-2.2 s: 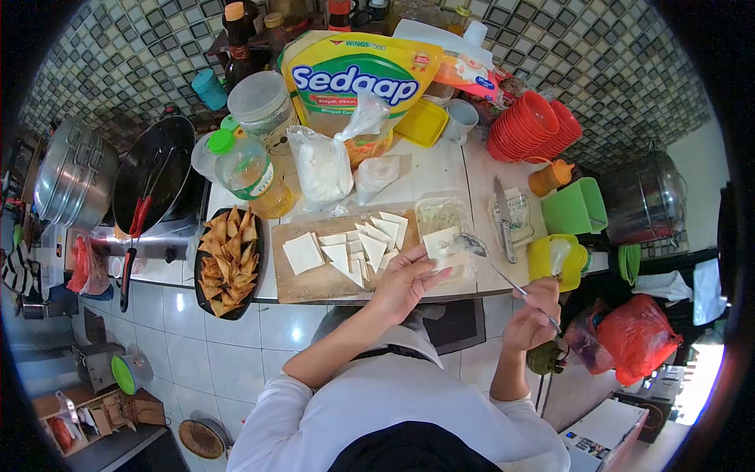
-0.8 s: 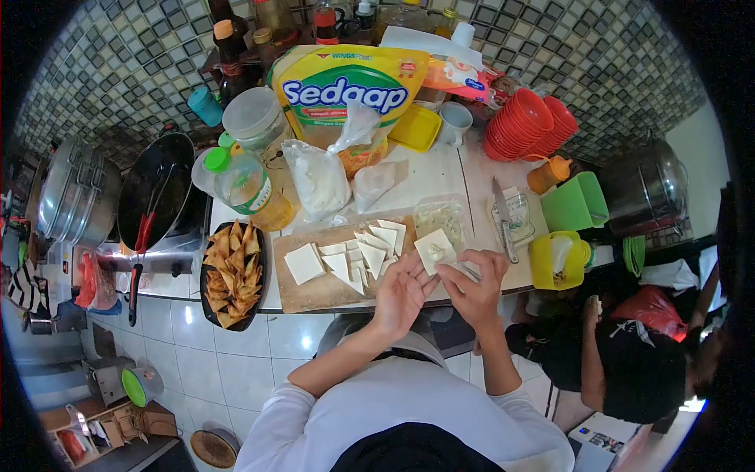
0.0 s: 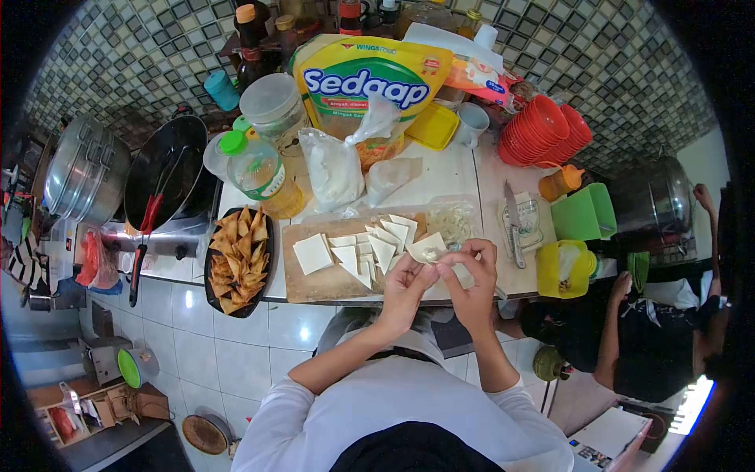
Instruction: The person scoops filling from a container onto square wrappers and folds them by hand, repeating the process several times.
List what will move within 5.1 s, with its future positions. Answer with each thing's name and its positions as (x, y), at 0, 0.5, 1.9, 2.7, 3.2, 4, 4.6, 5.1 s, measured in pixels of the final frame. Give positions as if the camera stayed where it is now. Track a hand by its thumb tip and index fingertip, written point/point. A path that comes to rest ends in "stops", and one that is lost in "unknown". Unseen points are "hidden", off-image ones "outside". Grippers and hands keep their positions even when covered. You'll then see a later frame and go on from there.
metal spoon: (469, 270) (469, 270) (469, 270) (469, 270) (469, 270) (477, 235) (480, 242) (492, 248)
white square wrapper: (428, 249) (377, 257) (326, 286) (400, 268) stops
white square wrapper: (313, 254) (313, 254) (313, 254) (313, 254) (313, 254) (313, 254) (313, 254) (319, 277)
left hand: (430, 266)/(431, 244) (375, 267)/(379, 257) (337, 300)/(335, 288) (306, 258)/(284, 246) (305, 258)/(292, 251) (298, 253)/(292, 245) (296, 252)/(292, 247) (306, 275)/(295, 265)
right hand: (440, 268)/(447, 260) (388, 256)/(397, 250) (324, 286)/(326, 277) (380, 241)/(382, 231) (435, 248)/(436, 231) (487, 228)/(485, 226) (489, 238)/(484, 237) (509, 256)/(503, 250)

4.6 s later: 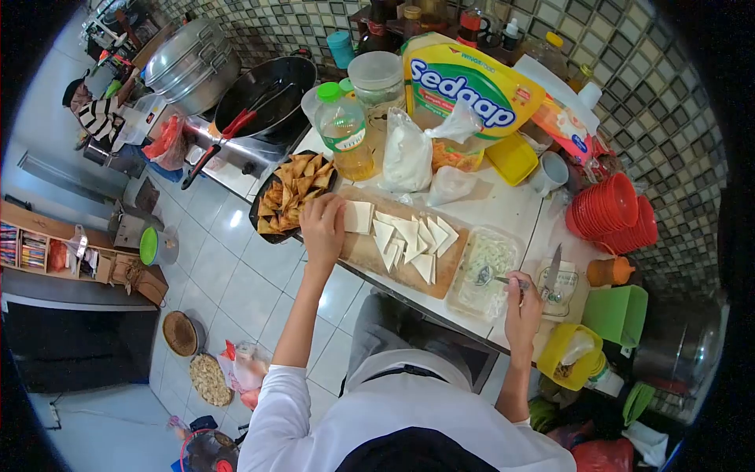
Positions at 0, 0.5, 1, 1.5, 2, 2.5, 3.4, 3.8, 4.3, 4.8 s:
metal spoon: (505, 280) (516, 294) (499, 298) (487, 310) (503, 305) (490, 305) (526, 315) (512, 330) (519, 328) (548, 309)
white square wrapper: (356, 217) (348, 235) (438, 334) (439, 335) (439, 335) (441, 337) (472, 284) (476, 287) (477, 288) (472, 280)
left hand: (342, 206)/(340, 201) (339, 226)/(334, 214) (441, 342)/(450, 338) (436, 342)/(448, 335) (436, 342)/(449, 335) (437, 344)/(448, 339) (466, 299)/(473, 281) (468, 301)/(476, 285) (470, 301)/(478, 285) (467, 294)/(473, 275)
right hand: (514, 280)/(511, 278) (524, 306)/(521, 298) (497, 313)/(496, 305) (490, 327)/(488, 320) (506, 318)/(505, 315) (504, 314)/(497, 313) (560, 337)/(545, 328) (524, 363)/(521, 349) (538, 369)/(531, 351) (574, 336)/(562, 324)

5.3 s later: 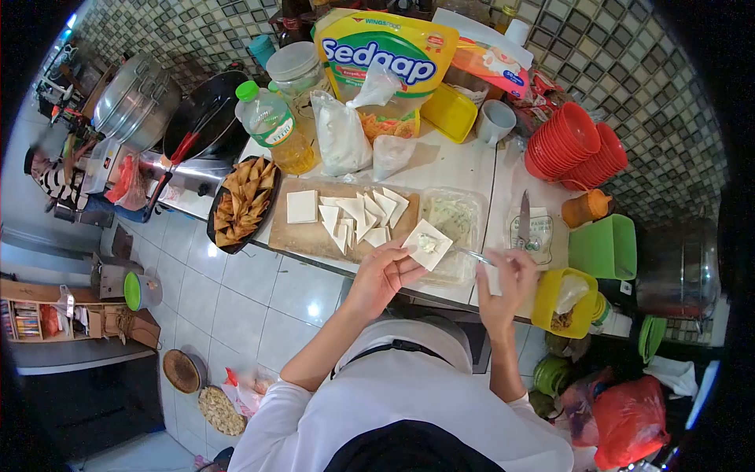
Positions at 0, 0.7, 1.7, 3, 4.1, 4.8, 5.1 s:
white square wrapper: (427, 244) (433, 254) (417, 269) (322, 240) (345, 246) stops
white square wrapper: (302, 206) (302, 206) (302, 206) (302, 206) (302, 206) (300, 230) (327, 250)
left hand: (403, 249)/(419, 237) (435, 272)/(442, 252) (398, 249)/(411, 265) (264, 202)/(260, 192) (278, 197)/(275, 195) (289, 226)/(298, 221) (322, 246)/(333, 241)
right hand: (483, 268)/(493, 251) (443, 263)/(450, 253) (426, 264)/(428, 259) (316, 240)/(317, 236) (334, 260)/(348, 243) (354, 255)/(362, 243) (418, 261)/(442, 241)

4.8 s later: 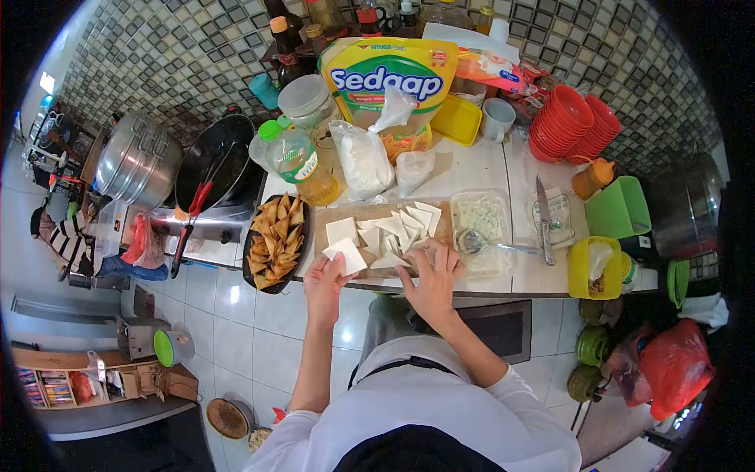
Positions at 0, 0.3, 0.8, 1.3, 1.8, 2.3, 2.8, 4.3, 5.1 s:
metal spoon: (503, 245) (503, 245) (498, 244) (496, 263) (506, 259) (507, 268) (498, 268) (531, 251) (516, 277)
white square wrapper: (344, 257) (376, 270) (473, 318) (470, 320) (467, 320) (468, 319) (466, 321) (456, 275) (468, 256)
left hand: (337, 255)/(344, 249) (375, 267)/(382, 260) (468, 322)/(474, 315) (466, 321)/(462, 317) (465, 321)/(463, 316) (463, 322)/(467, 316) (466, 321)/(461, 317) (450, 275)/(461, 272) (461, 270)/(469, 253)
right hand: (403, 269)/(410, 257) (464, 262)/(482, 239) (511, 242)/(504, 244) (499, 286)/(496, 275) (512, 283)/(509, 270) (515, 285)/(512, 279) (509, 286)/(506, 280) (573, 255)/(559, 255) (538, 312)/(532, 299)

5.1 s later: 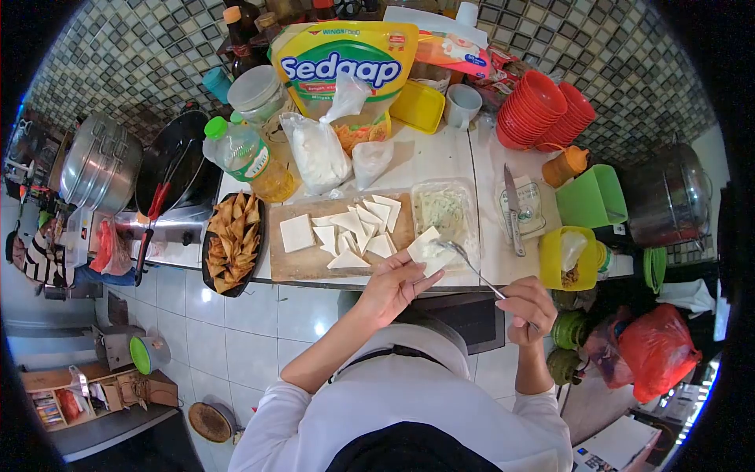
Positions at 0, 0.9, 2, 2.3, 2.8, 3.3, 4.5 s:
metal spoon: (481, 277) (508, 259) (462, 257) stops
white square wrapper: (431, 251) (434, 250) (427, 253) (425, 261) (426, 265) (403, 266) (353, 241)
left hand: (422, 268)/(431, 249) (424, 273)/(436, 243) (424, 277)/(433, 256) (426, 267)/(434, 271) (423, 264)/(431, 274) (398, 267)/(407, 270) (297, 237)/(281, 226)
right hand: (507, 314)/(500, 299) (558, 279)/(539, 271) (441, 270)/(448, 262) (442, 260)/(449, 255) (435, 262)/(436, 253) (417, 265)/(417, 257) (493, 278)/(503, 259)

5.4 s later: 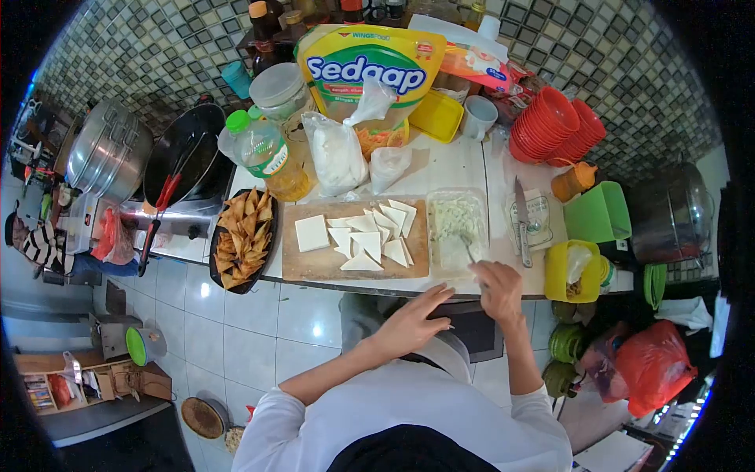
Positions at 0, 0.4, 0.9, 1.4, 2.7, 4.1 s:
metal spoon: (472, 257) (465, 264) (473, 272) (478, 265) (508, 269) (540, 260)
white square wrapper: (446, 327) hidden hidden hidden (449, 257) (455, 249)
left hand: (442, 329)/(447, 323) (439, 331)/(437, 327) (440, 332)/(438, 327) (440, 332)/(436, 328) (444, 272)/(447, 249) (447, 266)/(454, 245)
right hand: (485, 275)/(479, 265) (479, 287)/(471, 275) (483, 292)/(477, 282) (491, 281)/(487, 274) (544, 275)/(527, 273) (582, 292)/(565, 279)

